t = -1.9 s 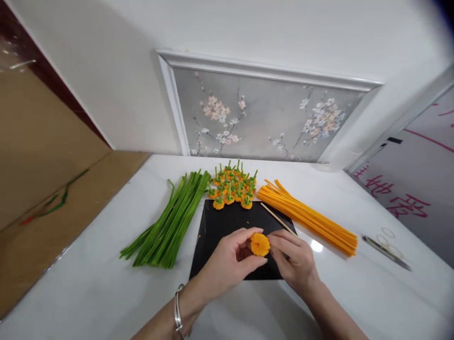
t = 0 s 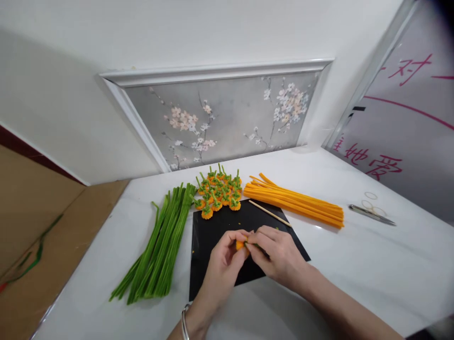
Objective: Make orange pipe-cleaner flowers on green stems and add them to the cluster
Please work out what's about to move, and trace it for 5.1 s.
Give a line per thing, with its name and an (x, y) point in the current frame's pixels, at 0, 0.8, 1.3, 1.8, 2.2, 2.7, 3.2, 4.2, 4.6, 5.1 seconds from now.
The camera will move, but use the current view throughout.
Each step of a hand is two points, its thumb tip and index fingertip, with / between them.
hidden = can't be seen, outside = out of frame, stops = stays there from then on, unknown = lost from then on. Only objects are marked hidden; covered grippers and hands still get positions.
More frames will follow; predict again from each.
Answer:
left hand: (247, 248)/(248, 242) (248, 246)/(252, 240) (249, 243)/(250, 242) (246, 241)/(251, 238) (246, 242)/(241, 242) (246, 250)/(248, 255) (239, 238)/(235, 247) (245, 249)/(252, 254) (241, 243)/(248, 247) (239, 240)/(241, 246)
right hand: (252, 242)/(248, 249) (251, 239)/(247, 242) (252, 240)/(247, 242) (241, 269)/(232, 278) (252, 246)/(246, 250) (249, 243)/(246, 239) (254, 248)/(248, 260) (257, 237)/(250, 233) (251, 239)/(245, 248) (241, 258)/(233, 262)

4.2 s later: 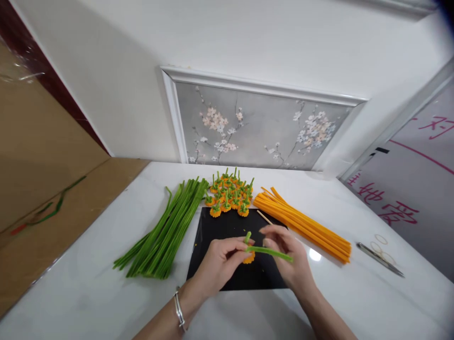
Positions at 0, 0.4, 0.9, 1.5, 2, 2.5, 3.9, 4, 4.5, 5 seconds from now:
orange pipe-cleaner flower with green stem: (249, 254) (247, 251) (245, 245) (244, 245) (248, 237) (250, 245) (251, 246) (252, 247) stops
left hand: (252, 251)/(257, 259) (248, 245)/(254, 251) (247, 241)/(247, 248) (244, 237)/(247, 238) (248, 239)/(252, 230) (248, 244)/(251, 236) (251, 246)/(255, 239) (252, 247)/(257, 242) (250, 248)/(257, 246) (253, 251)/(254, 249)
right hand: (265, 243)/(260, 237) (259, 244)/(252, 250) (246, 259)/(237, 261) (248, 244)/(251, 245) (254, 244)/(250, 237) (261, 247)/(255, 243) (256, 248)/(254, 249) (257, 247)/(255, 248) (257, 243)/(254, 247) (257, 247)/(252, 251)

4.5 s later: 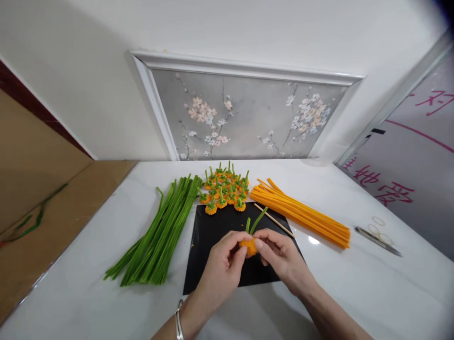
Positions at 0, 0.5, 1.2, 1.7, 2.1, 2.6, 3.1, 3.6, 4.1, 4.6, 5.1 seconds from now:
left hand: (247, 246)/(254, 243) (251, 249)/(252, 247) (250, 249)/(250, 245) (250, 250)/(253, 251) (250, 254)/(253, 249) (249, 244)/(250, 240) (242, 232)/(246, 229) (249, 241)/(247, 240) (246, 241)/(252, 240) (251, 256)/(255, 237) (248, 251)/(254, 232)
right hand: (255, 241)/(252, 244) (255, 244)/(250, 249) (256, 247)/(251, 244) (255, 245)/(253, 250) (258, 248)/(255, 255) (252, 247)/(250, 244) (251, 244)/(250, 239) (257, 236)/(250, 235) (258, 237)/(252, 238) (257, 238)/(257, 239) (256, 248)/(249, 237)

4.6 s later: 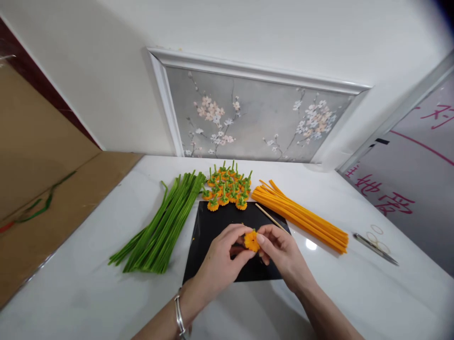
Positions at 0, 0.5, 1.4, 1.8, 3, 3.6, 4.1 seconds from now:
left hand: (250, 252)/(255, 234) (248, 246)/(254, 229) (245, 245)/(254, 232) (247, 241)/(247, 230) (250, 243)/(251, 244) (249, 234)/(252, 240) (250, 236)/(247, 238)
right hand: (257, 234)/(257, 236) (256, 244)/(250, 234) (251, 243)/(254, 228) (253, 244)/(254, 228) (253, 235)/(251, 239) (253, 233)/(252, 235) (260, 228)/(252, 229)

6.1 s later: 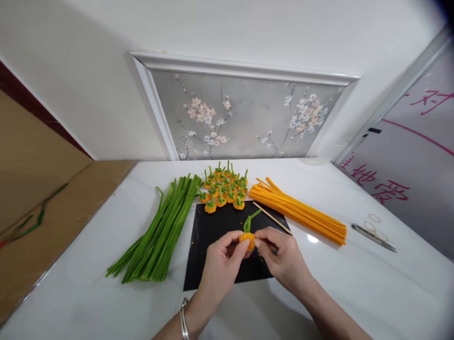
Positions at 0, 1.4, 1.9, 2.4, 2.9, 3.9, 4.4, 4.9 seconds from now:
orange pipe-cleaner flower with green stem: (247, 241) (245, 238) (247, 238) (247, 240) (249, 238) (247, 235) (249, 239) (236, 225)
left hand: (250, 241)/(250, 237) (246, 236)/(243, 230) (244, 231)/(247, 229) (249, 236)/(247, 234) (245, 234)/(249, 230) (244, 233)/(246, 227) (255, 248)/(252, 232) (235, 233)/(234, 229)
right hand: (256, 240)/(252, 246) (253, 244)/(252, 234) (257, 235)/(254, 237) (254, 242)/(252, 229) (258, 240)/(253, 234) (254, 241)/(249, 228) (252, 247)/(249, 231) (259, 237)/(255, 225)

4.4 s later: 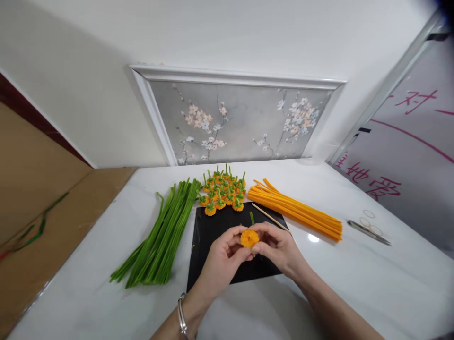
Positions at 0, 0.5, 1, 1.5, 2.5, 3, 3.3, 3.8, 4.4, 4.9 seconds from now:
orange pipe-cleaner flower with green stem: (249, 239) (236, 226) (238, 232) (239, 233) (244, 245) (243, 243) (243, 240) (244, 242) (243, 244) (243, 251)
left hand: (255, 247)/(252, 232) (235, 233)/(234, 230) (238, 230)/(238, 219) (250, 238)/(242, 224) (253, 246)/(253, 242) (252, 241)/(245, 240) (247, 239)/(247, 233) (247, 243)/(248, 238) (249, 243)/(251, 242) (255, 252)/(252, 250)
right hand: (252, 247)/(249, 231) (259, 236)/(254, 224) (258, 237)/(251, 239) (259, 234)/(254, 235) (259, 237)/(250, 235) (257, 240)/(248, 240) (263, 238)/(249, 235) (251, 243)/(251, 256) (253, 244)/(249, 253) (253, 248)/(248, 254)

